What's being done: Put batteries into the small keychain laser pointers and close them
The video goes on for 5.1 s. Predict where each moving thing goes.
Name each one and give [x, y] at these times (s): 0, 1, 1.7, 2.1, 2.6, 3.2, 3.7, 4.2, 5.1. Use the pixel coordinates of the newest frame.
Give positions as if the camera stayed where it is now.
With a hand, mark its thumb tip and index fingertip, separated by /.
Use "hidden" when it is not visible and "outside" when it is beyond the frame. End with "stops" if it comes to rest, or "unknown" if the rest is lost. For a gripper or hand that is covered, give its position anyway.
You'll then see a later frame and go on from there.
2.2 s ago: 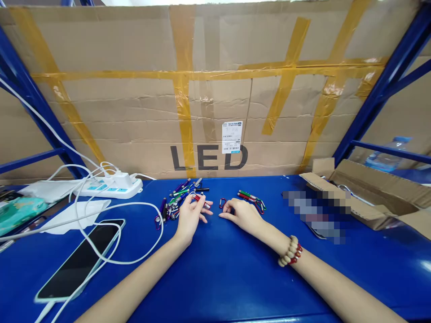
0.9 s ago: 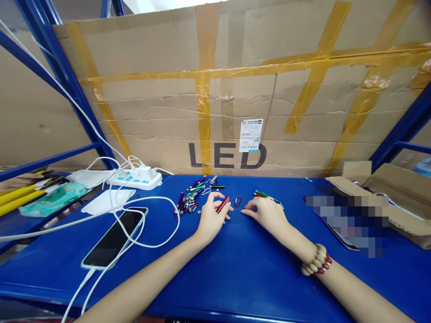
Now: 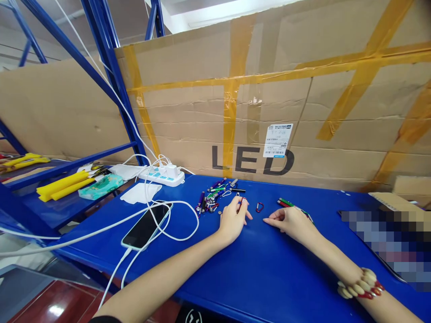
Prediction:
red laser pointer body: [239, 205] [250, 212] [240, 199] [229, 196] [237, 201] [239, 200] [247, 207] [249, 210] [239, 204]
silver button battery: [265, 220] [257, 208] hidden hidden hidden hidden hidden hidden hidden
silver button battery: hidden hidden hidden hidden hidden [248, 226] [255, 205] hidden hidden
left hand: [247, 200]/[249, 206] [257, 212]/[263, 211] [246, 197]/[248, 200] [236, 192]/[237, 196] [245, 199]/[246, 203] [245, 199]/[247, 203] [253, 207]/[256, 209] [254, 211]/[258, 212] [245, 199]/[248, 202]
right hand: [264, 219]/[270, 225] [263, 211]/[255, 210] [259, 212]/[259, 207] [243, 226]/[236, 211] [247, 224]/[243, 223] [248, 227]/[250, 228] [261, 208]/[258, 205] [260, 210]/[257, 210] [252, 221]/[247, 212]

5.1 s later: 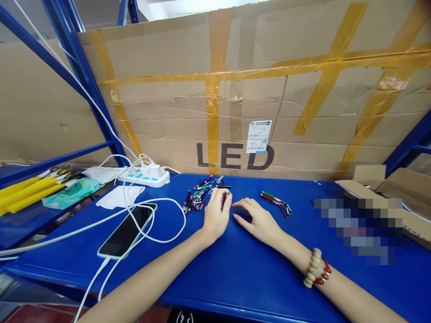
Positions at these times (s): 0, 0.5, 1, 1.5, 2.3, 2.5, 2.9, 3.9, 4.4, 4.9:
red laser pointer body: [224, 200] [254, 231] [244, 219] [240, 209] [240, 209] [237, 204] [235, 203] [252, 222] [237, 213] [237, 211]
silver button battery: hidden hidden hidden hidden [241, 221] [244, 201] [238, 199] hidden hidden hidden
left hand: [229, 195]/[232, 197] [260, 233]/[261, 230] [251, 217]/[252, 219] [244, 209]/[245, 213] [242, 209]/[244, 212] [240, 205]/[242, 207] [238, 205]/[238, 207] [255, 226]/[255, 224] [242, 215]/[241, 215] [240, 212]/[241, 213]

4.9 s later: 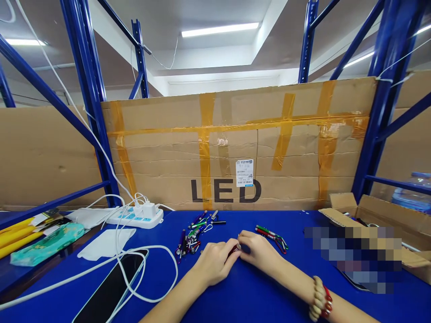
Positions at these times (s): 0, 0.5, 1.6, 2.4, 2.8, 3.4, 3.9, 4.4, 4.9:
red laser pointer body: [234, 249] [244, 258] [235, 254] [236, 253] [244, 262] [237, 252] [232, 251] [231, 247] [235, 250]
small end cap with ring: [239, 246] [249, 253] [246, 252] [247, 250] [251, 253] [249, 257] [248, 255] [249, 244] [250, 240]
left hand: [237, 250]/[238, 251] [250, 258]/[251, 258] [243, 254]/[245, 254] [244, 253]/[245, 256] [252, 262]/[252, 264] [246, 248]/[244, 255] [243, 245]/[242, 252] [239, 243]/[239, 248] [244, 247]/[246, 251]
right hand: [241, 247]/[237, 250] [245, 247]/[237, 247] [246, 248]/[244, 251] [250, 253]/[244, 242] [250, 255]/[245, 248] [252, 259]/[246, 257] [249, 255]/[247, 256] [249, 245]/[248, 243] [249, 240]/[247, 238]

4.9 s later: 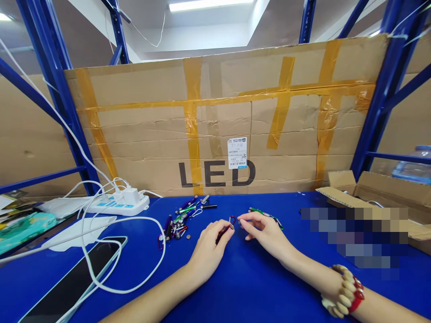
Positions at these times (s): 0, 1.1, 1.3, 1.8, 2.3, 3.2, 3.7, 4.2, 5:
red laser pointer body: [222, 233] [234, 244] [236, 247] [231, 239] [231, 240] [234, 250] [233, 242] [227, 237] [231, 241]
small end cap with ring: [239, 222] [244, 242] [245, 245] [240, 237] [241, 238] [242, 250] [242, 242] [236, 233] [238, 238]
left hand: [233, 228]/[235, 234] [241, 244]/[245, 248] [241, 247]/[245, 251] [238, 240]/[245, 241] [238, 240]/[243, 244] [238, 250]/[240, 258] [237, 243]/[242, 244] [234, 235]/[236, 239] [238, 244]/[241, 245]
right hand: [238, 220]/[236, 220] [244, 240]/[253, 253] [245, 243]/[253, 257] [240, 235]/[245, 255] [247, 238]/[242, 237] [243, 249]/[244, 261] [240, 242]/[245, 254] [242, 233]/[247, 246] [238, 237]/[244, 247]

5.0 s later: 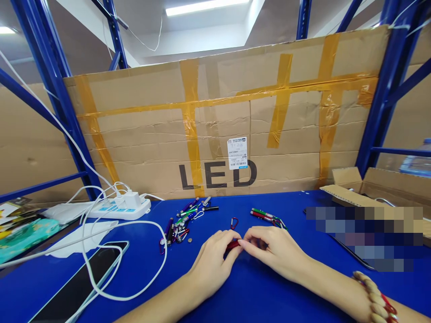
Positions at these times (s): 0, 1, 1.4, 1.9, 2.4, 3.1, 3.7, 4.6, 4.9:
red laser pointer body: [233, 244] [235, 252] [242, 271] [219, 237] [216, 230] [220, 235] [217, 235] [224, 240] [224, 234]
red carabiner clip: [234, 223] [234, 223] [234, 223] [252, 234] [241, 230] [239, 236] [240, 247] [239, 246] [238, 237]
small end cap with ring: [240, 241] [243, 238] [249, 259] [216, 220] [215, 218] [219, 221] [216, 220] [226, 224] [225, 224]
left hand: [240, 247]/[243, 248] [243, 249]/[236, 265] [245, 270]/[237, 284] [222, 223]/[225, 239] [222, 220]/[225, 237] [236, 229]/[232, 240] [234, 235]/[222, 240] [238, 239]/[227, 248] [235, 231]/[227, 244]
right hand: [240, 240]/[246, 250] [244, 224]/[245, 231] [236, 232]/[231, 230] [255, 234]/[255, 236] [239, 232]/[240, 235] [236, 237]/[236, 237] [239, 255]/[228, 237] [239, 248]/[240, 259] [242, 238]/[234, 240]

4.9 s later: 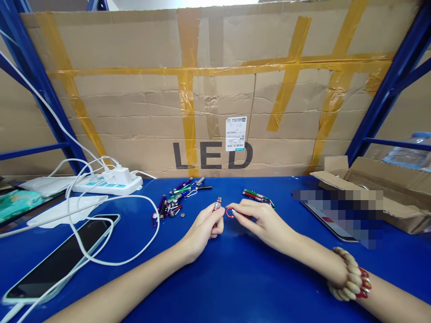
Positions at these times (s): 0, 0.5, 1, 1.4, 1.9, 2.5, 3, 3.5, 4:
red laser pointer body: [217, 209] [226, 218] [229, 219] [225, 213] [223, 221] [255, 203] hidden hidden hidden
red carabiner clip: [230, 213] [232, 206] [233, 207] [231, 203] [243, 220] [261, 205] hidden hidden hidden
small end cap with ring: [219, 200] [230, 212] [232, 213] [228, 206] [231, 221] hidden hidden hidden hidden
left hand: [228, 206]/[220, 218] [237, 212]/[228, 228] [239, 214]/[228, 230] [233, 207]/[224, 223] [230, 226]/[229, 218] [215, 214]/[219, 213] [208, 213]/[214, 215] [180, 198]/[186, 193] [217, 206]/[224, 199]
right hand: [235, 213]/[226, 215] [240, 210]/[227, 199] [240, 209]/[226, 200] [240, 207]/[228, 198] [233, 219]/[230, 226] [254, 206]/[247, 203] [247, 210]/[240, 210] [244, 211]/[238, 212] [239, 208]/[232, 208]

